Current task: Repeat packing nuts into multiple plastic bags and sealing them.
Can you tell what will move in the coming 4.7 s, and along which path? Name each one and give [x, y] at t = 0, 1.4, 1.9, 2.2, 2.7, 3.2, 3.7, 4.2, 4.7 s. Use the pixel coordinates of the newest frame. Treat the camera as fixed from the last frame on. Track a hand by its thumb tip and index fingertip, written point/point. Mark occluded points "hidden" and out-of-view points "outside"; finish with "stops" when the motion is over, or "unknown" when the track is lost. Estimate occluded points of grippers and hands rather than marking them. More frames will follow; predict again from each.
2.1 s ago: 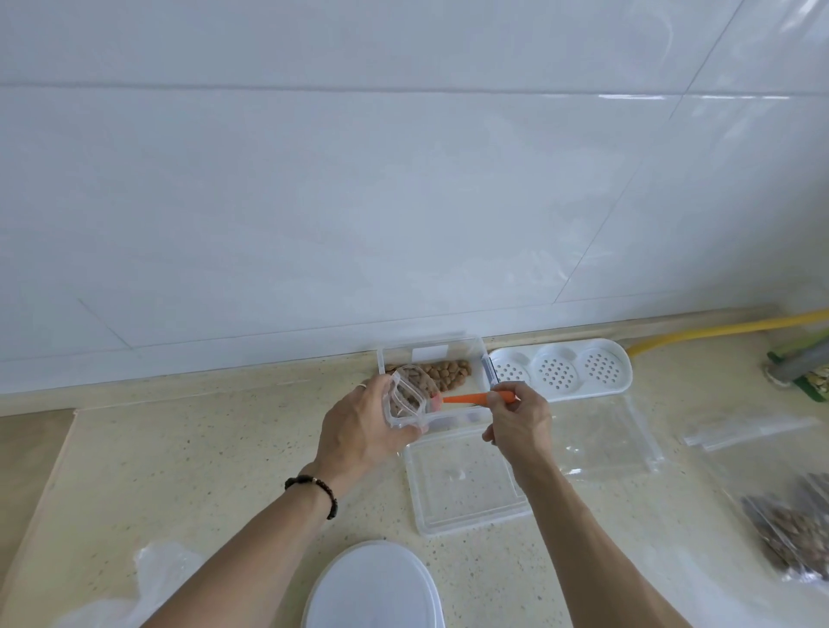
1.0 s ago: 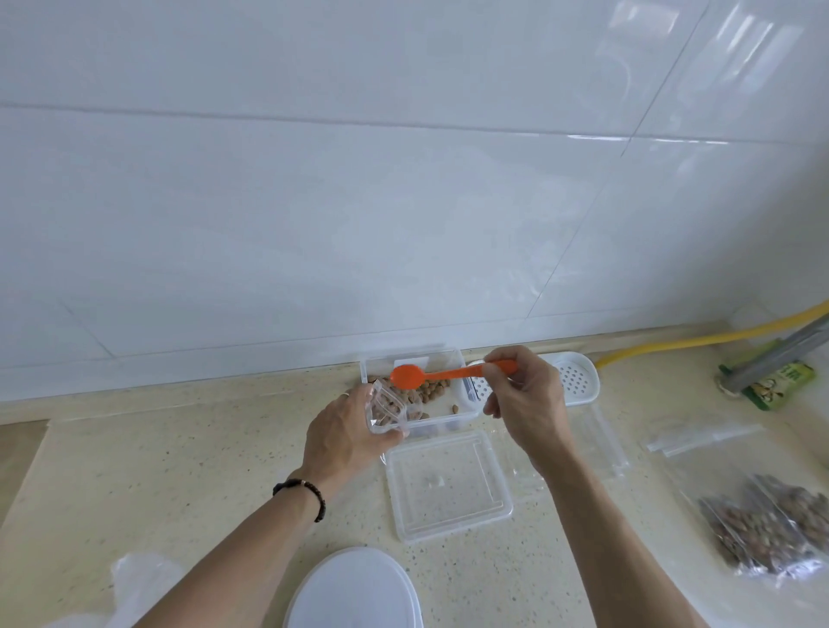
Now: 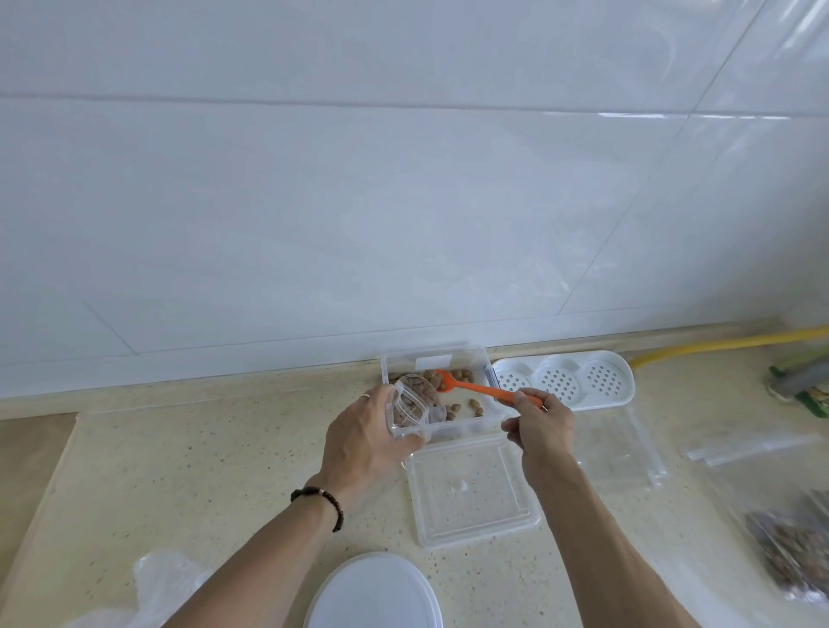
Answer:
orange plastic spoon: [484, 390] [471, 411] [480, 397] [491, 373] [468, 388] [597, 570] outside stops
clear zip bag for nuts: [413, 409] [410, 413] [410, 413] [406, 414] [406, 418] [496, 528] outside outside outside
left hand: [430, 428]/[396, 387] [429, 429]/[395, 384] [430, 429]/[394, 382] [430, 430]/[394, 381] [435, 431]/[394, 382] [527, 562]/[492, 467] outside/[539, 555] outside/[498, 523] [379, 583]/[376, 596]
right hand: [519, 396]/[518, 390] [503, 404]/[495, 402] [516, 402]/[514, 397] [537, 379]/[536, 376] [511, 381]/[503, 381] [647, 623]/[651, 620] outside [557, 577]/[539, 599] [512, 619]/[499, 611]

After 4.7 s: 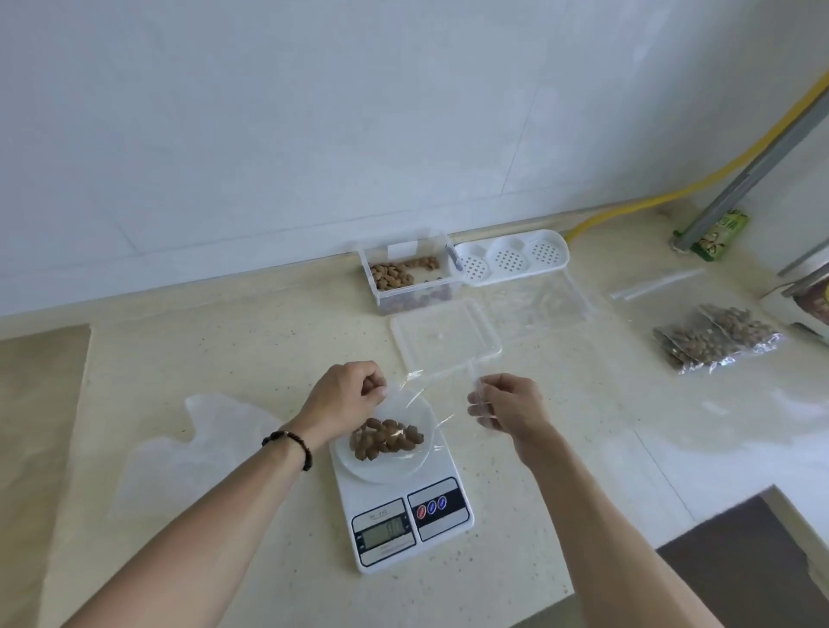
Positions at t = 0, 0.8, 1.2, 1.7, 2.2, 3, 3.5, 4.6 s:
clear zip bag for nuts: [412, 417] [399, 421] [399, 421] [399, 421] [430, 408] [399, 363] [399, 347] [436, 346]
left hand: [383, 389]/[383, 394] [350, 462]/[333, 418] [359, 462]/[340, 415] [406, 405]/[387, 367] [457, 357]/[445, 346] [392, 267]/[394, 288] [401, 271]/[400, 295] [423, 275]/[430, 289]
right hand: [483, 394]/[474, 391] [410, 414]/[426, 367] [418, 417]/[429, 367] [497, 388]/[506, 375] [484, 415]/[481, 415] [462, 299]/[465, 324] [442, 298]/[444, 315] [490, 288]/[488, 309]

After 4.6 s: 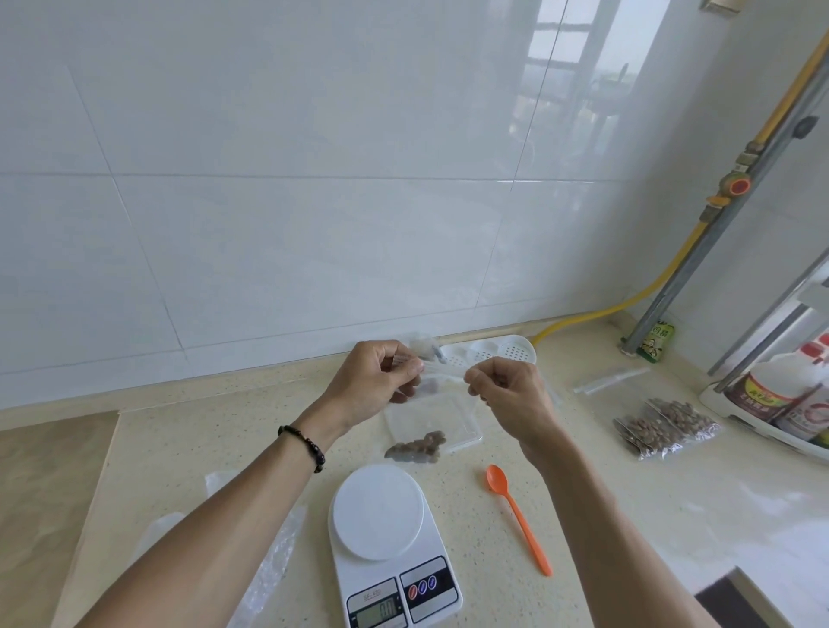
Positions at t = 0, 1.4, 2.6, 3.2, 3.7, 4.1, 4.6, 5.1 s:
clear zip bag for nuts: [427, 413] [641, 404] [641, 414] stops
clear zip bag for nuts: hidden hidden [522, 394] [527, 373] [431, 439] [392, 490] [393, 501] [383, 496]
left hand: [418, 361]/[423, 371] [614, 376]/[617, 379] [508, 411]/[490, 371] [524, 354]/[524, 357] [406, 425]/[404, 416] [378, 448]/[379, 437] [373, 488]/[360, 462] outside/[344, 577]
right hand: [465, 373]/[465, 388] [691, 425]/[688, 420] [540, 398]/[545, 379] [552, 346]/[551, 350] [474, 437]/[462, 410] [439, 477]/[439, 472] [454, 486]/[455, 491] [447, 607]/[445, 558]

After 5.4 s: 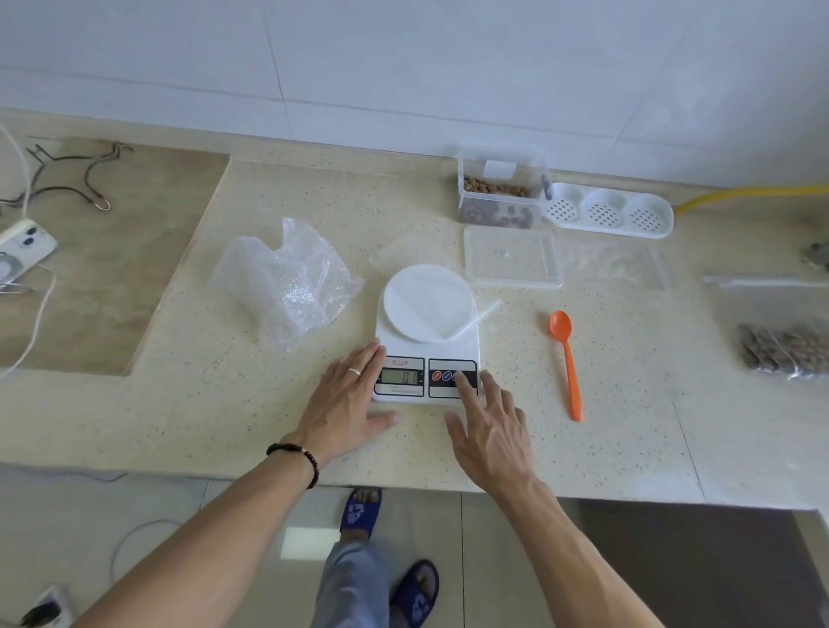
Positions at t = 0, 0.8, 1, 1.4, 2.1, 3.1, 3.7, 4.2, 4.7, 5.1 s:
orange plastic spoon: [569, 361] [569, 361] [569, 361] [569, 361] [510, 305] [564, 205] [571, 159] [531, 151] [530, 165] [537, 183]
clear zip bag for nuts: [434, 291] [434, 291] [434, 291] [434, 291] [445, 301] [482, 250] [495, 224] [492, 212] [460, 195] [460, 196]
left hand: [403, 410]/[379, 340] [402, 411]/[377, 341] [410, 398]/[385, 334] [497, 338]/[486, 296] [481, 269]/[481, 260] [503, 203]/[502, 205] [451, 169]/[452, 188] [499, 244]/[507, 136] [478, 208]/[470, 152] [475, 206]/[470, 156]
right hand: [453, 407]/[461, 368] [451, 408]/[459, 369] [465, 394]/[474, 364] [581, 370]/[601, 375] [505, 315]/[508, 331] [531, 239]/[524, 233] [568, 196]/[556, 191] [513, 190]/[509, 188] [551, 174]/[532, 197] [554, 190]/[540, 198]

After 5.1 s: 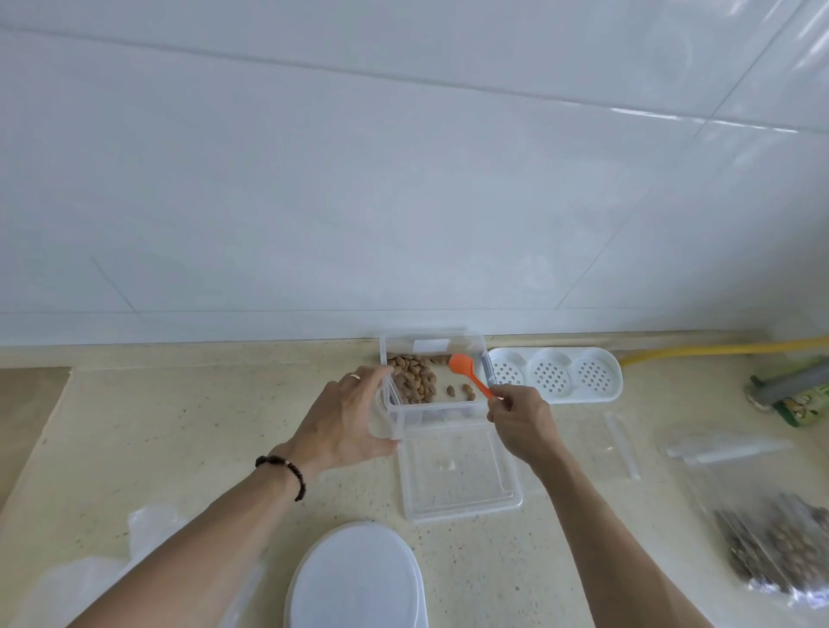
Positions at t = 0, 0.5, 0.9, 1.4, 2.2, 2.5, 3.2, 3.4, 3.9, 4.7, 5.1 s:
orange plastic spoon: [477, 381] [472, 394] [468, 383] [467, 385] [468, 357] [487, 369] [470, 376] [473, 355] [481, 343] [461, 391] [469, 353]
clear zip bag for nuts: [386, 412] [388, 413] [388, 414] [394, 396] [402, 373] [384, 376] [387, 373] [393, 369] [394, 371] [393, 378] [397, 372]
left hand: [406, 441]/[393, 367] [407, 444]/[393, 369] [407, 447]/[393, 373] [420, 423]/[392, 356] [424, 398]/[396, 339] [403, 406]/[379, 344] [405, 398]/[377, 342] [415, 389]/[382, 333] [414, 396]/[382, 333] [411, 404]/[385, 339] [416, 397]/[387, 337]
right hand: [498, 400]/[483, 411] [494, 381]/[499, 412] [508, 387]/[494, 383] [508, 398]/[501, 390] [518, 361]/[505, 360] [522, 377]/[508, 369] [506, 398]/[500, 386] [522, 376]/[513, 364] [525, 354]/[509, 349] [506, 403]/[492, 390] [526, 366]/[513, 357]

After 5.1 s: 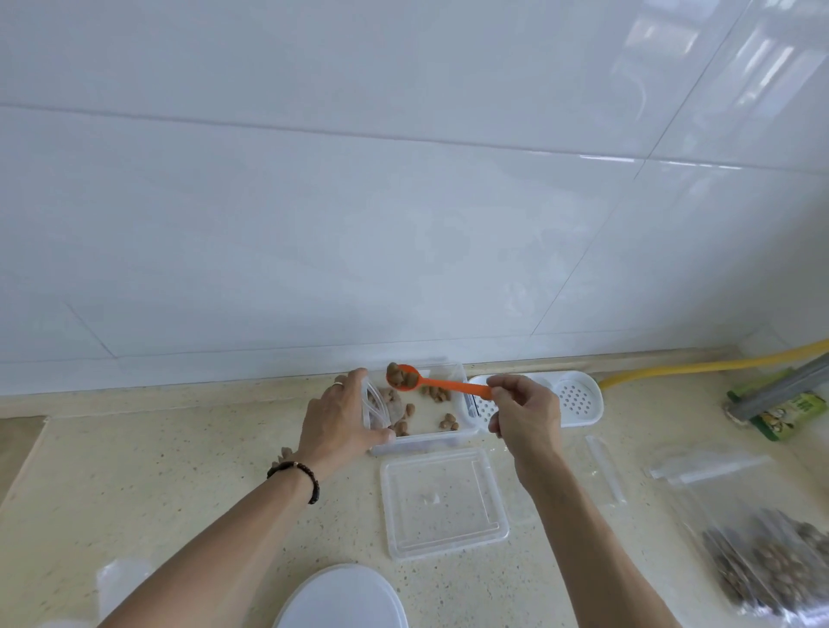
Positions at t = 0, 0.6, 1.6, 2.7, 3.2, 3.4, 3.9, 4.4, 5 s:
orange plastic spoon: [446, 383] [466, 400] [457, 385] [574, 596] outside outside stops
clear zip bag for nuts: [377, 405] [368, 407] [376, 404] [463, 552] outside outside outside outside outside
left hand: [397, 429]/[366, 370] [388, 434]/[358, 370] [394, 429]/[362, 366] [505, 581]/[470, 472] outside/[515, 561] outside/[521, 564] outside/[451, 578] [352, 611]/[349, 620] [326, 624]/[320, 567]
right hand: [502, 393]/[488, 385] [498, 403]/[482, 397] [504, 402]/[494, 390] outside outside outside [531, 607]/[503, 620] [469, 623]/outside [443, 601]/[466, 557]

